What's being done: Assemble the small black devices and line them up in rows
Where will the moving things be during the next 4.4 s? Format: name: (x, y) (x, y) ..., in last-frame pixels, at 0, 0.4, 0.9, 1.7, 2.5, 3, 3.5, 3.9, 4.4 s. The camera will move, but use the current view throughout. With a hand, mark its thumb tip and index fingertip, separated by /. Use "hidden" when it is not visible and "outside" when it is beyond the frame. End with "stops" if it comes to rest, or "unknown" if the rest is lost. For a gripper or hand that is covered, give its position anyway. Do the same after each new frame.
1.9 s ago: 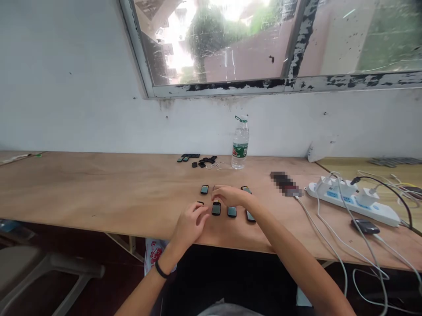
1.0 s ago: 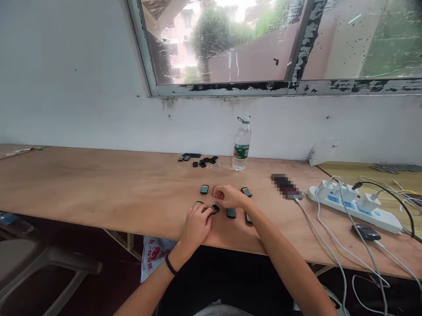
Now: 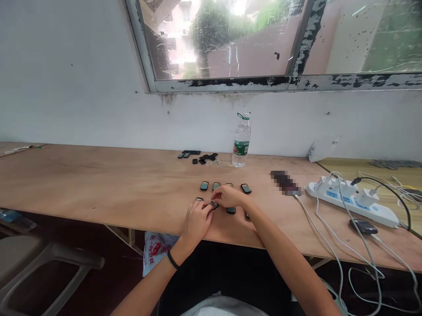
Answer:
left hand: (212, 211)/(214, 210) (211, 211)/(214, 210) (210, 210)/(213, 198) (201, 206)/(203, 199) (211, 208)/(214, 210) (211, 207)/(214, 208) (237, 214)/(234, 207) (229, 209)/(232, 209) (231, 209)/(231, 207)
right hand: (215, 201)/(214, 203) (217, 201)/(219, 206) (221, 200)/(214, 205) (222, 200)/(218, 207) (218, 201)/(214, 202) (221, 194)/(215, 195) (234, 198)/(226, 200) (236, 198)/(229, 200) (239, 199)/(233, 199)

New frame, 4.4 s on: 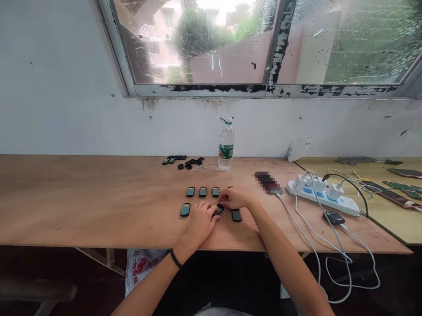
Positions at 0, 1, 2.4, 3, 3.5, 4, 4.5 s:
left hand: (218, 215)/(218, 213) (217, 214)/(218, 213) (216, 214)/(218, 213) (219, 216)/(219, 211) (224, 217)/(223, 213) (244, 224)/(241, 223) (238, 221)/(242, 221)
right hand: (226, 204)/(220, 204) (231, 206)/(226, 204) (219, 202)/(222, 206) (220, 205)/(215, 207) (234, 200)/(228, 203) (249, 208)/(243, 208) (241, 209)/(243, 209)

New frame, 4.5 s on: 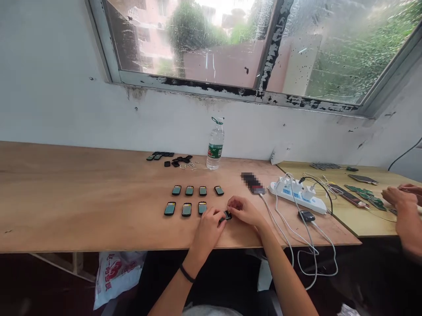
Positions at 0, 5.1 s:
left hand: (223, 220)/(227, 220) (169, 182)/(171, 184)

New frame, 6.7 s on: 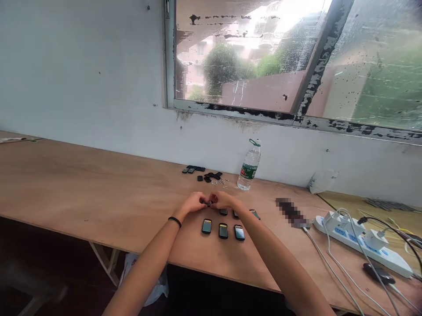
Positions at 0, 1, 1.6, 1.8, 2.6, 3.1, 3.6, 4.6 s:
left hand: (209, 207)/(208, 206) (208, 212)/(209, 209) (209, 207)/(208, 209) (209, 208)/(208, 209) (209, 209)/(210, 208) (209, 213)/(210, 207) (212, 204)/(211, 202) (222, 213)/(220, 214)
right hand: (215, 208)/(212, 204) (215, 204)/(209, 204) (213, 202)/(207, 202) (212, 203)/(208, 204) (213, 204)/(209, 204) (214, 204)/(210, 203) (230, 203)/(221, 201) (228, 213)/(226, 208)

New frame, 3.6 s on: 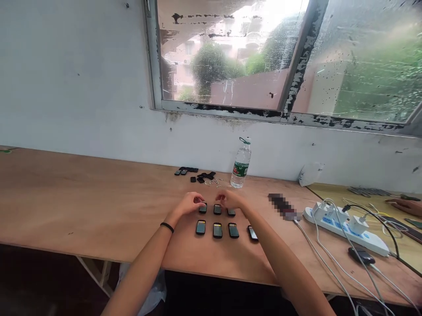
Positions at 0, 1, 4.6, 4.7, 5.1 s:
left hand: (206, 205)/(205, 203) (215, 214)/(214, 215) unknown
right hand: (223, 203)/(215, 201) (222, 212)/(220, 208) unknown

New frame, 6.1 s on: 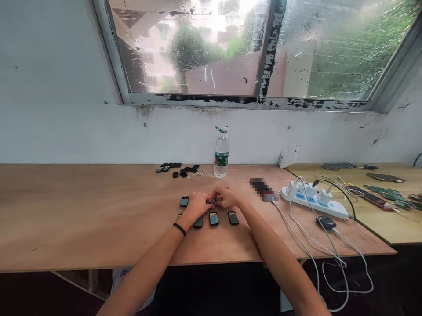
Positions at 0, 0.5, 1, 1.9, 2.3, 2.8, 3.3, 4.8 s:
left hand: (213, 206)/(211, 206) (211, 206)/(211, 206) (214, 207)/(212, 204) (213, 205)/(212, 204) (217, 200)/(216, 202) (226, 205)/(226, 203) (226, 205)/(224, 206) (223, 198)/(224, 197)
right hand: (216, 205)/(214, 200) (217, 205)/(214, 199) (215, 197)/(212, 197) (219, 191)/(215, 192) (236, 201)/(228, 199) (231, 204)/(228, 200) (229, 206)/(230, 198) (233, 192)/(226, 191)

